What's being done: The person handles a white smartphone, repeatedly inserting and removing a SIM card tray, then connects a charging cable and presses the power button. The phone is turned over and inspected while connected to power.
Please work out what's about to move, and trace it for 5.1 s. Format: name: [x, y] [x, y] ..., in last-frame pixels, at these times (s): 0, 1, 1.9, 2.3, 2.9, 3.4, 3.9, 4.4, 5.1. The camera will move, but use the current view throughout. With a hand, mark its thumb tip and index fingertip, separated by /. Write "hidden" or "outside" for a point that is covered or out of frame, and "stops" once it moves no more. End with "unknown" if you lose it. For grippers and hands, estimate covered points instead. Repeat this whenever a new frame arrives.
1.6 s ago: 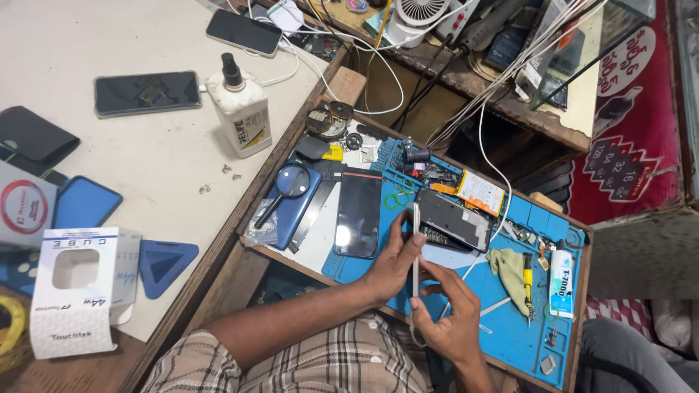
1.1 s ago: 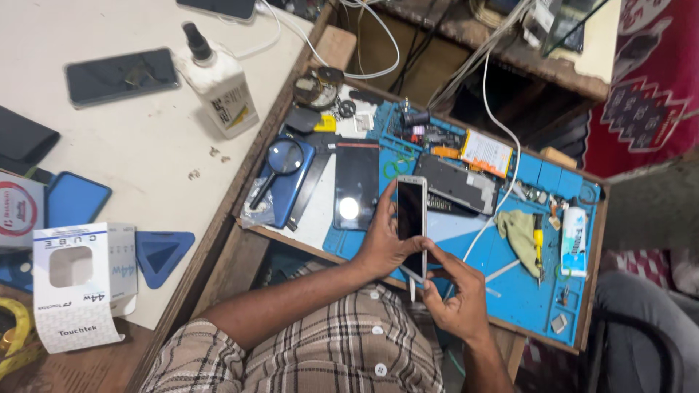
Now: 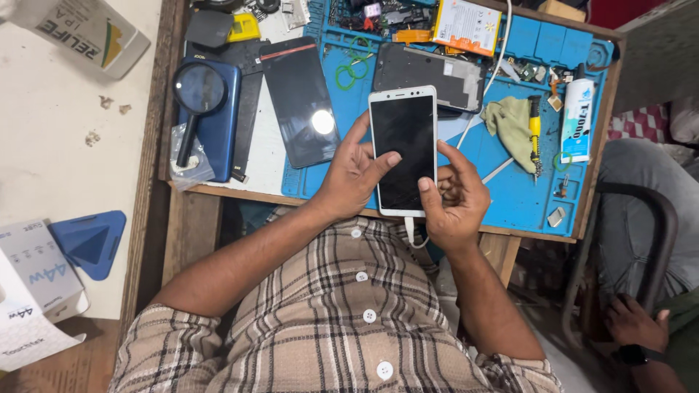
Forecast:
white smartphone: [404, 152] [410, 154] [415, 149] [416, 150] [417, 157] [421, 162] [416, 162] [418, 160] [418, 154]
white charging cable: [500, 57] [499, 57] [504, 55] [502, 53] [510, 41] [521, 27] [520, 22] stops
left hand: [397, 155]/[387, 105] [396, 159]/[383, 106] [397, 148]/[391, 123] [398, 150]/[389, 124] [401, 158]/[393, 132] [385, 145]/[398, 121] [382, 146]/[397, 126] [383, 146]/[398, 124] [380, 140]/[395, 121]
right hand: [425, 177]/[446, 144] [430, 179]/[449, 151] [435, 161]/[449, 123] [424, 172]/[437, 124] [416, 177]/[426, 134] [417, 186]/[440, 134] [411, 184]/[436, 139] [412, 183]/[437, 138] [415, 177]/[434, 131]

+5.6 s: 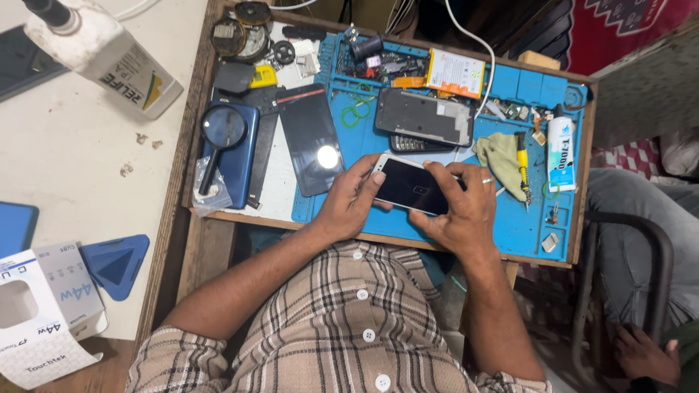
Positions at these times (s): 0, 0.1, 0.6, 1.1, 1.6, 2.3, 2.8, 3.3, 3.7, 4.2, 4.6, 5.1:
white smartphone: [416, 187] [416, 187] [414, 190] [416, 190] [416, 186] [420, 191] [446, 188] [445, 200] [441, 193] [436, 190] [434, 191] [440, 193]
dark smartphone in a clear case: [27, 60] [27, 60] [27, 60] [27, 60] [27, 60] [27, 60] [27, 60] [27, 60] outside outside outside outside
left hand: [382, 174]/[394, 159] [382, 174]/[394, 160] [382, 176]/[394, 162] [382, 174]/[395, 160] [380, 172]/[393, 157] [393, 193]/[399, 162] [378, 269]/[378, 218] [112, 121]/[4, 30] [4, 101]/outside [2, 90]/outside [7, 90]/outside outside
right hand: [414, 207]/[428, 165] [414, 208]/[428, 166] [414, 210]/[428, 168] [414, 208]/[429, 167] [414, 205]/[427, 164] [421, 210]/[443, 174] [437, 205]/[470, 171] [434, 218]/[466, 180] [435, 208]/[467, 165] [433, 211]/[457, 165] [432, 212]/[455, 166] [438, 211]/[464, 165]

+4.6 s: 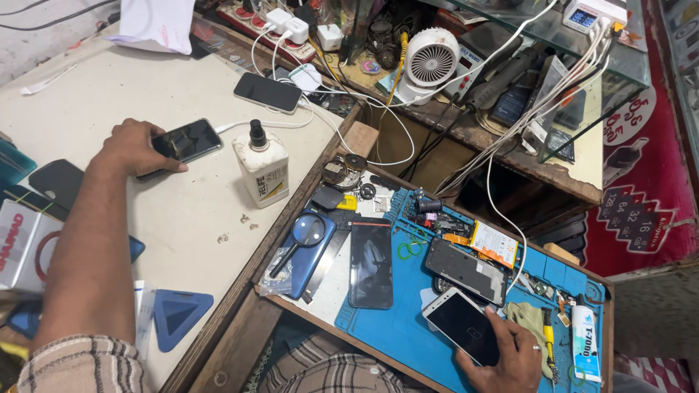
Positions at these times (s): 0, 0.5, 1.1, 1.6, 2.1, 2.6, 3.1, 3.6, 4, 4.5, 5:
white smartphone: [467, 329] [472, 334] [465, 331] [456, 327] stops
white charging cable: [524, 247] [520, 246] [510, 243] [510, 239] stops
dark smartphone in a clear case: [182, 145] [173, 161] stops
black phone with a red band: [370, 263] [370, 263] [370, 263] [370, 263] [362, 251] [352, 235] [349, 240] [297, 208] [284, 205] [339, 239] [355, 250]
left hand: [182, 176]/[158, 140] [139, 128]/[106, 113] [390, 182]/[412, 152] [412, 258]/[400, 206] [377, 274]/[368, 217] [358, 251]/[342, 190] [351, 267]/[335, 195] [308, 236]/[271, 171] [298, 231]/[257, 167] [345, 264]/[326, 194] [365, 273]/[352, 212]
right hand: [463, 351]/[488, 310] [468, 353]/[495, 312] [458, 353]/[484, 311] [455, 351]/[475, 311] stops

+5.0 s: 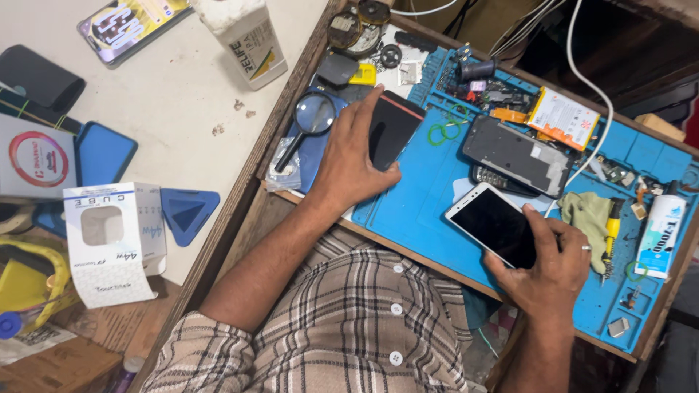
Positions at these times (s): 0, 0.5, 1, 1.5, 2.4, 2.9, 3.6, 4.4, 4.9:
black phone with a red band: [382, 136] [381, 136] [372, 147] stops
left hand: [394, 166]/[378, 85] [397, 152]/[389, 91] [402, 66]/[402, 60] [407, 75]/[409, 57] [404, 61]/[403, 56] [406, 60]/[403, 58] [413, 89]/[412, 63] [399, 75]/[407, 53] [407, 43]/[406, 33]

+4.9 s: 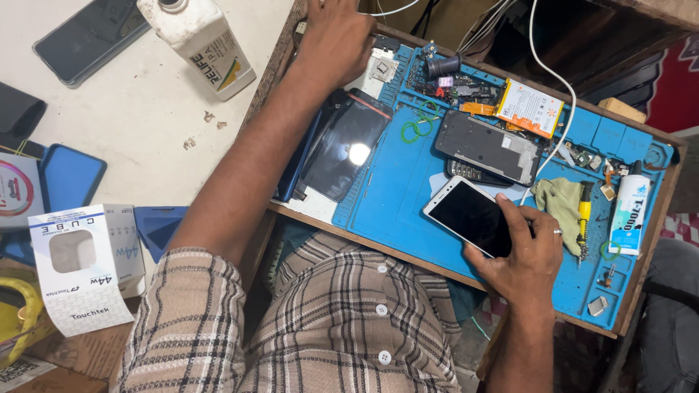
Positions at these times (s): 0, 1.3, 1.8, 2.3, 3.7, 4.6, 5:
white smartphone: [473, 218] [475, 219] [476, 218] [476, 216] [459, 210] [458, 216] [460, 219]
white charging cable: [572, 107] [573, 105] [573, 106] [571, 102] [569, 127] [560, 118] [559, 111]
light green cloth: [558, 206] [558, 206] [558, 206] [558, 206] [558, 206] [586, 187] [425, 93]
left hand: [370, 40]/[367, 30] [371, 39]/[368, 32] [400, 71]/[403, 34] [458, 225]/[482, 173] [441, 239]/[451, 173] [436, 243]/[449, 181] [439, 248]/[455, 181]
right hand: [472, 243]/[499, 198] [473, 244]/[502, 199] [474, 242]/[504, 201] [468, 233]/[506, 201] [451, 232]/[479, 187] [595, 195]/[599, 188] [445, 99]/[437, 84]

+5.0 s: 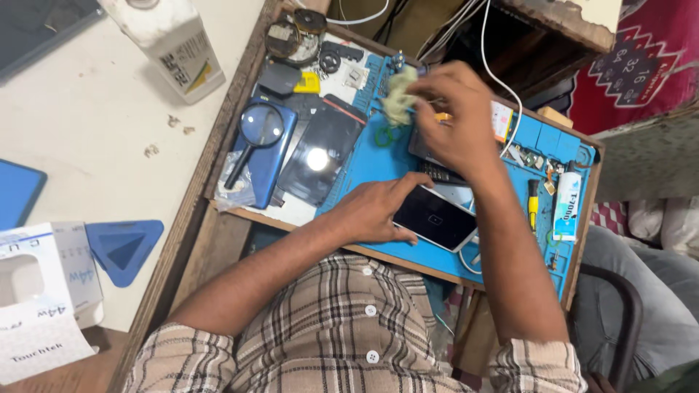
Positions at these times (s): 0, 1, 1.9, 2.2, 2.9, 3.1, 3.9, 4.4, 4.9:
white smartphone: [433, 217] [432, 215] [390, 182] [390, 183] [410, 185] [408, 184] [412, 192] [412, 205] [401, 176]
white charging cable: [519, 118] [519, 140] [524, 140] [527, 148] [512, 153] [511, 154] [515, 146] [524, 123] [530, 137]
light green cloth: [400, 96] [344, 62] stops
slim metal tweezers: [495, 233] [495, 233] [487, 250] [504, 201] [536, 198] stops
yellow screwdriver: [533, 207] [543, 202] [541, 194] stops
left hand: [414, 245]/[427, 181] [413, 238]/[424, 179] [381, 219]/[362, 148] [382, 219]/[363, 148] [399, 215]/[389, 149] [398, 213]/[389, 148] [399, 223]/[395, 158] [398, 234]/[400, 166] [371, 168]/[423, 154]
right hand: [421, 102]/[414, 88] [535, 226]/[548, 217] [503, 226]/[506, 220] [506, 221]/[510, 211] [493, 253]/[497, 243] [489, 250]/[491, 240] [481, 231]/[521, 200] [423, 230]/[440, 179] [387, 232]/[442, 170]

